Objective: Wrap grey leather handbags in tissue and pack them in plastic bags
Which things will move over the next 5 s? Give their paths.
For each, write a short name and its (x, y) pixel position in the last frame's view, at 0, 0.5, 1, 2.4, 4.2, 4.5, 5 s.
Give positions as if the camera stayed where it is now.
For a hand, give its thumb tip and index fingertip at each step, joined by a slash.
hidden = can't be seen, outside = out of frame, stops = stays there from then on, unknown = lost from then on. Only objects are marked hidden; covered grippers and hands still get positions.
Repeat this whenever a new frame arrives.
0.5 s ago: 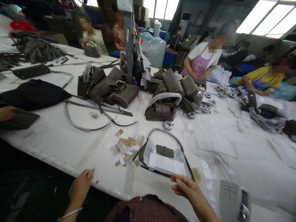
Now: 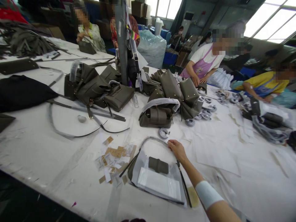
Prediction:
coiled strap in plastic wrap: (164, 133) (164, 133) (153, 144) (151, 154) stops
white paper strip: hidden hidden hidden (132, 152) (135, 154) (137, 160) (161, 170)
right hand: (169, 141)/(168, 142) (167, 133)/(169, 133) (156, 142)/(155, 136) (149, 160)/(148, 160) (134, 151)/(135, 154) (135, 159)/(136, 162) (153, 169)/(154, 170)

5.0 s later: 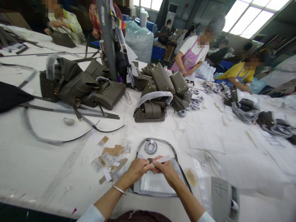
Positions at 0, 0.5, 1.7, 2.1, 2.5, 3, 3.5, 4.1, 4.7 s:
coiled strap in plastic wrap: (151, 147) (152, 147) (150, 147) (149, 146) (149, 147) (150, 146) (152, 149) (152, 154) (151, 154)
white paper strip: (160, 160) (163, 152) (151, 142) (153, 146) (150, 141) (150, 141) (152, 146) (151, 150) (152, 153)
left hand: (152, 164)/(146, 171) (149, 145)/(151, 137) (149, 142)/(150, 139) unknown
right hand: (154, 161)/(154, 161) (158, 148)/(158, 149) (154, 142)/(150, 142) (153, 143)/(149, 141) (153, 147)/(149, 145) (153, 146)/(150, 147) (150, 149)/(151, 145) (152, 151)/(151, 152) (151, 155)/(150, 152)

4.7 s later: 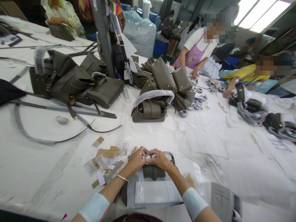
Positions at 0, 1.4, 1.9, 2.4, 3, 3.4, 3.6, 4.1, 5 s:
coiled strap in plastic wrap: (148, 158) (145, 158) (144, 165) hidden hidden hidden hidden hidden hidden
white paper strip: (148, 157) (143, 158) (144, 165) (144, 165) (148, 165) (148, 164) (148, 164) (146, 165) (140, 164)
right hand: (148, 159)/(147, 155) (147, 156)/(147, 158) (148, 165)/(144, 160) (167, 174)/(164, 169) outside outside outside unknown

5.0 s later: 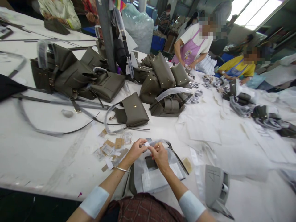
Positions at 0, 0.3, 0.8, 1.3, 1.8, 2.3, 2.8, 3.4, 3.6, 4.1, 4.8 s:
coiled strap in plastic wrap: hidden hidden (159, 137) (156, 145) stops
white paper strip: (147, 144) (148, 145) (158, 132) (153, 142) stops
brown-backed protective paper piece: hidden hidden hidden hidden hidden hidden hidden (117, 145) (116, 149) (108, 150) (117, 152)
left hand: (147, 147)/(147, 143) (149, 145)/(149, 143) (134, 136)/(133, 133) (116, 159)/(115, 160) (122, 156)/(121, 157) (115, 150)/(116, 152) (111, 154)/(108, 157) (118, 141)/(118, 141) (118, 141)/(118, 142) (111, 140)/(110, 143) (124, 142)/(123, 140)
right hand: (149, 146)/(154, 148) (150, 150)/(152, 142) (161, 139)/(160, 129) (145, 171)/(144, 156) (153, 161)/(156, 151) (156, 167)/(156, 158) (154, 166)/(151, 161) (155, 167)/(153, 162) (153, 162)/(151, 157) (143, 159)/(141, 155) (132, 167)/(131, 162)

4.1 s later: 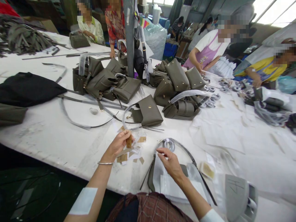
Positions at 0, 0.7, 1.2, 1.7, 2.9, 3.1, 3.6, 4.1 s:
brown-backed protective paper piece: (129, 141) (138, 142) (141, 154) (163, 155) (158, 152) (158, 152) (159, 153) (160, 151)
small translucent film piece: hidden (141, 159) (152, 165) hidden hidden hidden hidden hidden
left hand: (132, 133)/(130, 136) (144, 134)/(142, 133) (150, 145)/(149, 148) (166, 161)/(168, 159) (156, 149)/(160, 149) (155, 149)/(158, 151) (154, 146)/(153, 149) (155, 144)/(155, 145)
right hand: (159, 154)/(156, 151) (152, 156)/(149, 153) (157, 151)/(155, 155) (165, 153)/(163, 157) (160, 153)/(158, 154) (159, 152)/(159, 155) (164, 156)/(159, 154) (161, 150)/(161, 152)

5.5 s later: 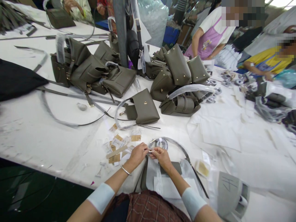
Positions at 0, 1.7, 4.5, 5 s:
left hand: (148, 151)/(148, 152) (148, 168)/(144, 164) (119, 135)/(118, 136) (127, 115)/(126, 118)
right hand: (152, 151)/(151, 151) (181, 199)/(177, 199) unknown

